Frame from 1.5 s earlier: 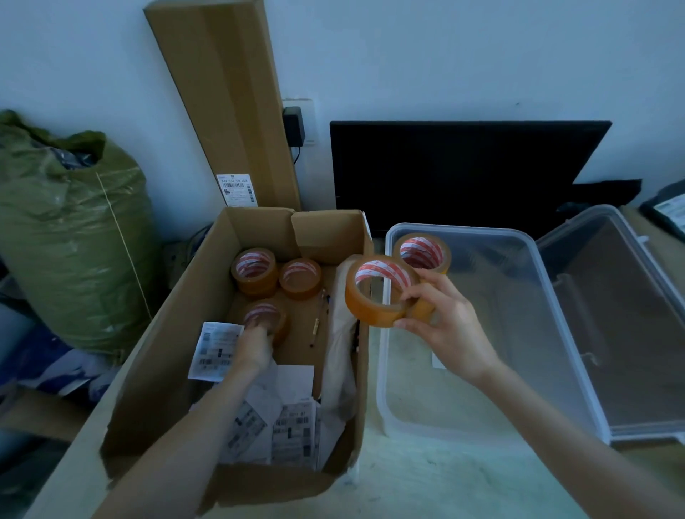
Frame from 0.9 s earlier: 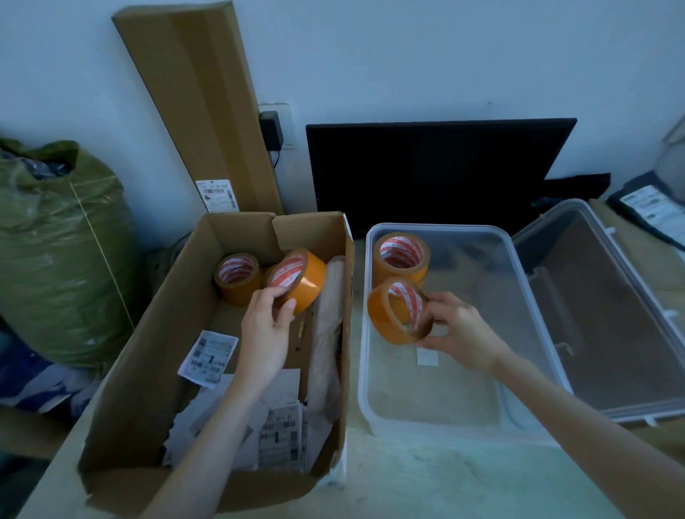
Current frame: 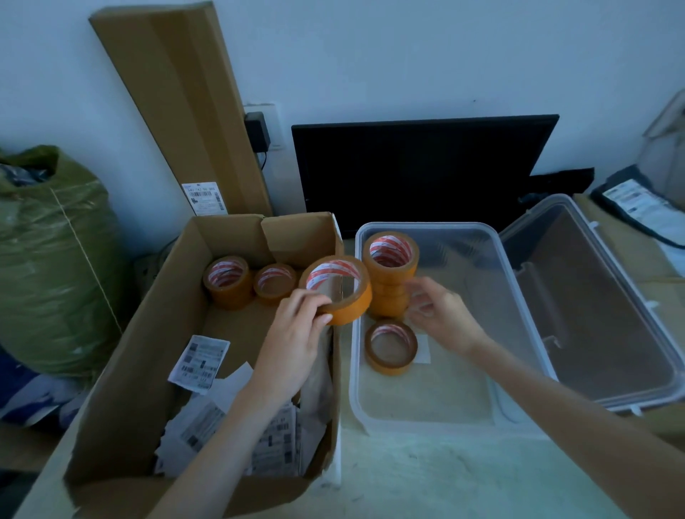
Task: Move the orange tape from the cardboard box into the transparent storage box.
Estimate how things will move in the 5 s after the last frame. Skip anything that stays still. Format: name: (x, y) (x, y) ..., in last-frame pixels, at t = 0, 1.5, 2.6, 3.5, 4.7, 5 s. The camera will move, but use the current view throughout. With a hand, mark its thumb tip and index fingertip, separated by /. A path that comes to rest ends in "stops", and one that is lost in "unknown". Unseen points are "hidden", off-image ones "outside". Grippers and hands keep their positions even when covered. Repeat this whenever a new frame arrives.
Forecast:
orange tape roll: (336, 289) (390, 337) (392, 343) stops
orange tape roll: (228, 278) (228, 278) (227, 272) (243, 275) (330, 256) (342, 262)
orange tape roll: (275, 284) (275, 284) (275, 284) (275, 284) (276, 283) (277, 307)
left hand: (326, 313)/(330, 303) (330, 319)/(342, 303) (260, 296)/(258, 277) (232, 288)/(246, 267) (269, 311)/(276, 290) (271, 323)/(276, 312)
right hand: (408, 314)/(403, 280) (399, 364)/(402, 327) (355, 255)/(349, 252) (315, 254)/(307, 242) (346, 286)/(352, 268) (359, 294)/(363, 275)

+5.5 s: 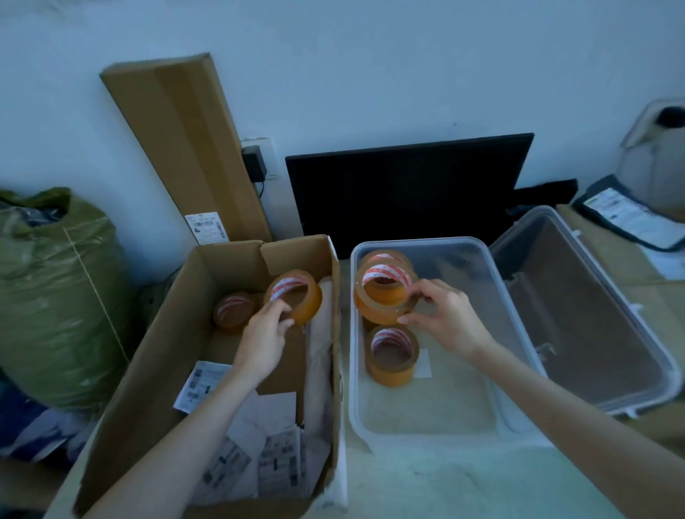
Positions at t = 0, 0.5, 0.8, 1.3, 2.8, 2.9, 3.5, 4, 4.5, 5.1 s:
orange tape roll: (386, 291) (408, 315) (400, 340) (391, 344) (389, 357) stops
orange tape roll: (293, 296) (332, 281) (333, 282) (339, 287) (389, 333) (389, 333) (388, 343) stops
orange tape roll: (236, 311) (236, 311) (236, 311) (236, 311) (236, 311) (236, 311) (236, 311) (233, 310) (233, 311) (253, 314)
left hand: (291, 319)/(294, 312) (326, 309)/(328, 296) (327, 310)/(328, 298) (332, 314)/(333, 301) (331, 326)/(340, 309) (330, 326)/(337, 309) (294, 320)/(301, 306) (227, 312)/(230, 300) (231, 328)/(232, 316) (240, 335)/(252, 310)
right hand: (399, 320)/(404, 299) (425, 347)/(429, 327) (421, 364)/(420, 342) (413, 364)/(404, 336) (408, 364)/(402, 333) (408, 364)/(400, 329) (388, 323)/(381, 301) (336, 294)/(329, 288) (328, 293)/(323, 284) (335, 300)/(325, 287)

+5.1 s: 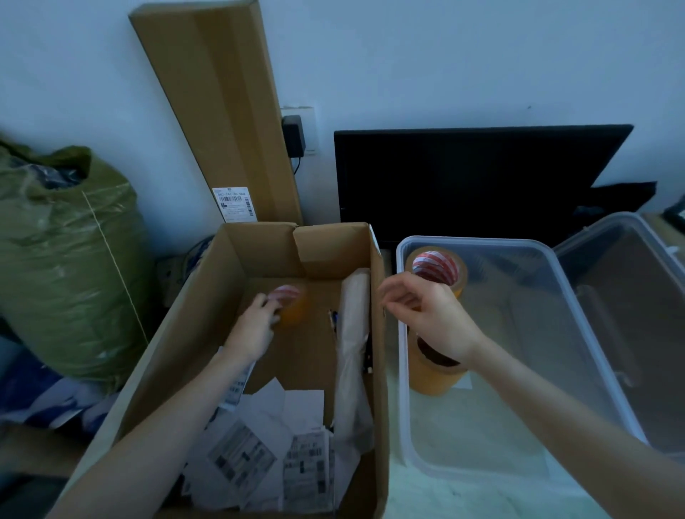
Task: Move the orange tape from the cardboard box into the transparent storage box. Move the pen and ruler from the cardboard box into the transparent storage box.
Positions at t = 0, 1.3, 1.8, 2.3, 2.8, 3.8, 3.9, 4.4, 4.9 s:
orange tape roll: (286, 304) (454, 333) (456, 338) stops
long white plastic packet: (354, 358) (354, 358) (354, 358) (354, 358) (356, 355) (541, 333) (549, 338) (511, 367) (511, 379)
left hand: (270, 324)/(284, 299) (417, 347)/(436, 336) (436, 357)/(436, 346) (337, 322)/(337, 310) (350, 356)/(342, 349) (509, 324)/(513, 312) (513, 329)/(508, 311) (469, 340)/(461, 304) (467, 341)/(457, 308)
right hand: (389, 303)/(379, 288) (464, 362)/(465, 335) (466, 373)/(468, 335) (480, 328)/(475, 318) (455, 334)/(451, 329) (529, 314)/(526, 291) (538, 321)/(535, 301) (511, 349)/(521, 321) (496, 356)/(491, 315)

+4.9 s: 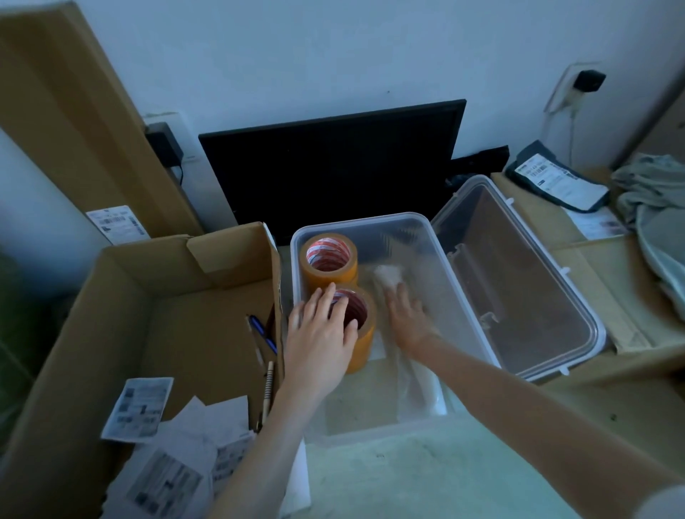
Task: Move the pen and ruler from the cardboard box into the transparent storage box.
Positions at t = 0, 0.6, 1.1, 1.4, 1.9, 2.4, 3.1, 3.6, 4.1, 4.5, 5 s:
blue pen: (263, 334) (263, 334) (263, 334) (263, 334) (258, 334) (246, 337) (267, 265) (366, 293) (399, 318) (376, 344) (376, 344)
white striped pen: (267, 392) (267, 392) (267, 392) (267, 392) (267, 392) (249, 404) (183, 413) (210, 389) (230, 372) (244, 369) (306, 336)
left hand: (353, 315)/(345, 287) (345, 311)/(344, 291) (264, 301)/(277, 292) (256, 337)/(253, 338) (269, 350)/(259, 346) (248, 354)/(243, 350) (282, 281)/(281, 287) (343, 314)/(336, 316) (253, 265)/(264, 277) (247, 268)/(259, 278) (259, 233)/(262, 252)
right hand: (401, 322)/(392, 287) (397, 317)/(383, 289) (371, 282)/(363, 281) (349, 307)/(336, 307) (359, 317)/(346, 312) (355, 317)/(341, 313) (340, 271)/(330, 276) (394, 259)/(394, 270) (386, 298)/(384, 301) (382, 279)/(380, 286) (343, 314)/(335, 311)

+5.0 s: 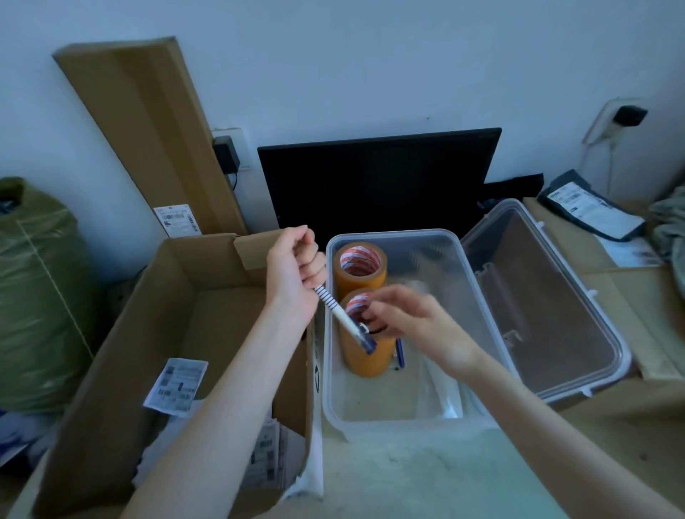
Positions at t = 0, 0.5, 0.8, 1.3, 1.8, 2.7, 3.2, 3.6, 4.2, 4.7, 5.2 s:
white striped pen: (342, 317) (363, 298) (420, 270) (411, 331) (405, 347) stops
black and white pen: hidden hidden hidden hidden hidden (298, 336) (285, 289) (361, 310) (389, 315) (382, 316) (380, 314)
dark brown pen: (302, 315) (302, 315) (302, 315) (302, 315) (302, 315) (302, 315) (302, 315) (302, 315) (289, 307) (282, 309) (303, 288)
left hand: (306, 231)/(308, 247) (303, 249)/(314, 260) (283, 275)/(293, 268) (269, 316)/(277, 309) (272, 325)/(279, 317) (293, 354)/(290, 355) (276, 327)/(281, 319) (331, 347)/(337, 342) (281, 330)/(267, 324) (272, 329)/(269, 337) (286, 333)/(292, 334)
right hand: (372, 309)/(365, 307) (384, 307)/(389, 325) (424, 281)/(420, 290) (414, 342)/(415, 347) (424, 308)/(412, 305) (390, 311)/(376, 307) (358, 307)/(347, 304) (348, 300)/(341, 311) (376, 292)/(373, 306) (368, 296)/(368, 311) (358, 298)/(352, 304)

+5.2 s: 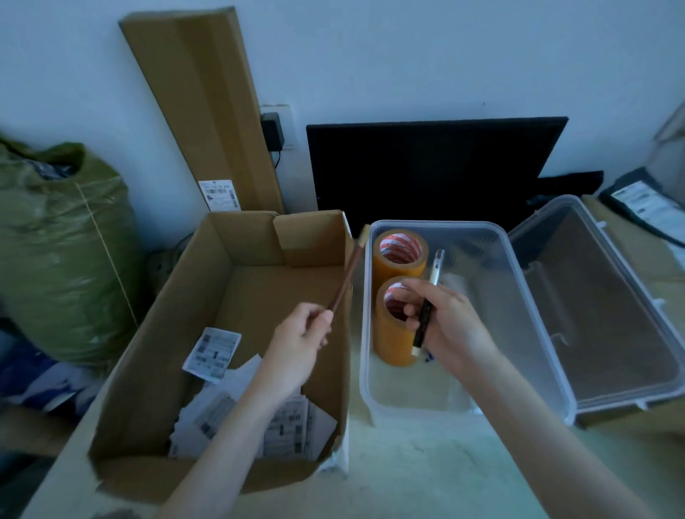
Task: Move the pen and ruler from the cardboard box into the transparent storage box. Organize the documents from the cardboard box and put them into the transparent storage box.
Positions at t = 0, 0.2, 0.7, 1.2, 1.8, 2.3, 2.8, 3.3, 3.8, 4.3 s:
black and white pen: (427, 303) (437, 308) (461, 308) (440, 338) hidden hidden hidden hidden hidden hidden
dark brown pen: (349, 270) (416, 308) (463, 308) (435, 342) hidden hidden hidden hidden hidden hidden
bunch of white paper labels: (214, 414) (214, 414) (214, 414) (214, 414) (214, 414) (227, 423) (225, 413) (258, 380) (264, 378) (263, 373)
left hand: (329, 313)/(335, 315) (390, 338)/(394, 346) (375, 325)/(385, 328) (348, 331)/(359, 333) (254, 355)/(260, 349) (237, 405)/(263, 378) (247, 392)/(246, 386) (246, 357)/(248, 363) (256, 370)/(254, 349) (243, 355)/(247, 350)
right hand: (404, 285)/(396, 290) (412, 286)/(401, 290) (452, 292)/(449, 301) (460, 287)/(451, 288) (355, 328)/(340, 331) (286, 362)/(278, 359) (300, 362)/(291, 358) (284, 373)/(295, 348) (286, 362)/(292, 367) (280, 373)/(278, 365)

